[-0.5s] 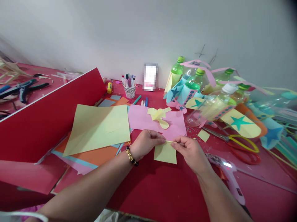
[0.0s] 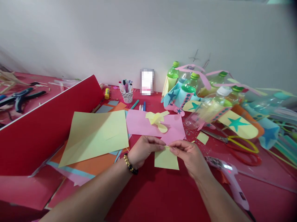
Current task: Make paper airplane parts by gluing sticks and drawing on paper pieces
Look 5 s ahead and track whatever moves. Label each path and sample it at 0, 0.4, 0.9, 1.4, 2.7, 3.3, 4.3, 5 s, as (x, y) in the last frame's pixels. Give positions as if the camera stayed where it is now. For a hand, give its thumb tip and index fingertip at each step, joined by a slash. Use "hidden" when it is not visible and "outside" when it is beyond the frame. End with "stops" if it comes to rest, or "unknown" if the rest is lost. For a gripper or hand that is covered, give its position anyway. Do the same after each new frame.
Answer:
left hand: (168, 149)/(166, 146) (169, 149)/(165, 146) (168, 145)/(165, 144) (167, 146)/(165, 144) (168, 142)/(167, 146) (168, 145)/(166, 143) (168, 146)/(164, 143) (169, 148)/(165, 144)

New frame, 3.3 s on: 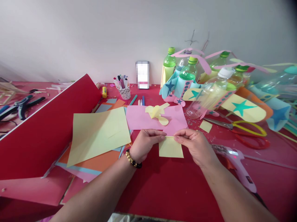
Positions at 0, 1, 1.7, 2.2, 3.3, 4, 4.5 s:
left hand: (169, 137)/(167, 135) (169, 138)/(165, 135) (170, 140)/(166, 136) (170, 140)/(165, 136) (168, 141)/(168, 138) (169, 143)/(167, 138) (168, 144)/(167, 138)
right hand: (173, 137)/(174, 137) (172, 138)/(173, 137) (172, 138)/(171, 138) (170, 139)/(170, 139) (171, 140)/(169, 136) (171, 140)/(168, 136) (170, 140)/(167, 136)

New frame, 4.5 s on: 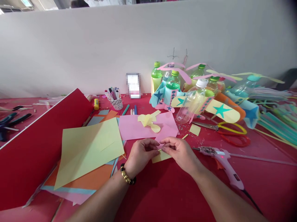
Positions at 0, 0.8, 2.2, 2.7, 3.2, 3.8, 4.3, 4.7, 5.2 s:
small yellow paper piece: (161, 156) (160, 155) (160, 157) (162, 157) (168, 162) (169, 165) (192, 196) (202, 207) (191, 192)
left hand: (161, 152)/(159, 146) (160, 153)/(159, 146) (161, 157)/(161, 151) (168, 164)/(161, 151) (173, 169)/(164, 155) (174, 174)/(168, 158) (202, 216)/(190, 194) outside/(198, 197) (183, 197)/(191, 197)
right hand: (162, 147)/(159, 144) (162, 148)/(159, 143) (162, 150)/(159, 143) (163, 159)/(162, 138) (166, 170)/(167, 147) (169, 175)/(169, 154) (194, 212)/(203, 178) (205, 197)/(204, 193) (189, 181)/(189, 177)

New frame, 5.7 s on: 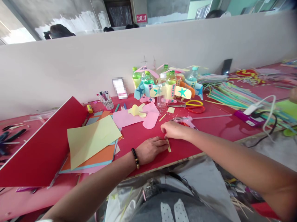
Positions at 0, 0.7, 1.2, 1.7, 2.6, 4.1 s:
pink hot glue gun: (187, 121) (187, 121) (187, 121) (188, 124) (190, 130) (187, 134)
right hand: (167, 137)/(164, 135) (177, 159)/(169, 155) (185, 148)/(178, 142) unknown

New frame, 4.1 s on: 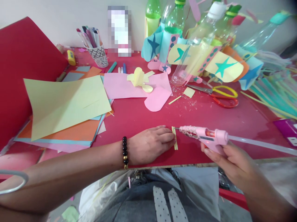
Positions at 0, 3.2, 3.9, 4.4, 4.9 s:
pink hot glue gun: (210, 138) (222, 158) (215, 103) (203, 92) (205, 92)
right hand: (205, 149)/(201, 146) (222, 180)/(215, 171) (210, 112)/(211, 114) (201, 98)/(202, 102) (203, 98)/(206, 104)

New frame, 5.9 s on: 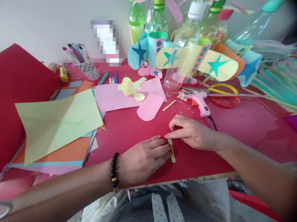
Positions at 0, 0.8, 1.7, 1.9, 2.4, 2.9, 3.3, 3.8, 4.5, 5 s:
small yellow paper piece: (172, 150) (172, 150) (174, 149) (174, 149) (174, 151) (173, 150) (173, 145) (172, 144) (173, 143) (171, 136)
left hand: (164, 161)/(174, 155) (165, 162)/(175, 153) (164, 158)/(173, 153) (164, 159)/(173, 153) (165, 158)/(174, 154) (164, 156)/(173, 153) (162, 152)/(173, 149) (166, 142)/(170, 145) (166, 145)/(164, 144) (163, 135)/(162, 135)
right hand: (177, 133)/(166, 139) (178, 133)/(167, 138) (180, 136)/(178, 142) (178, 136)/(178, 141) (176, 138)/(179, 144) (177, 138)/(180, 144) (179, 137)/(181, 142) (181, 136)/(181, 140) (182, 137)/(183, 141) (180, 133)/(180, 137)

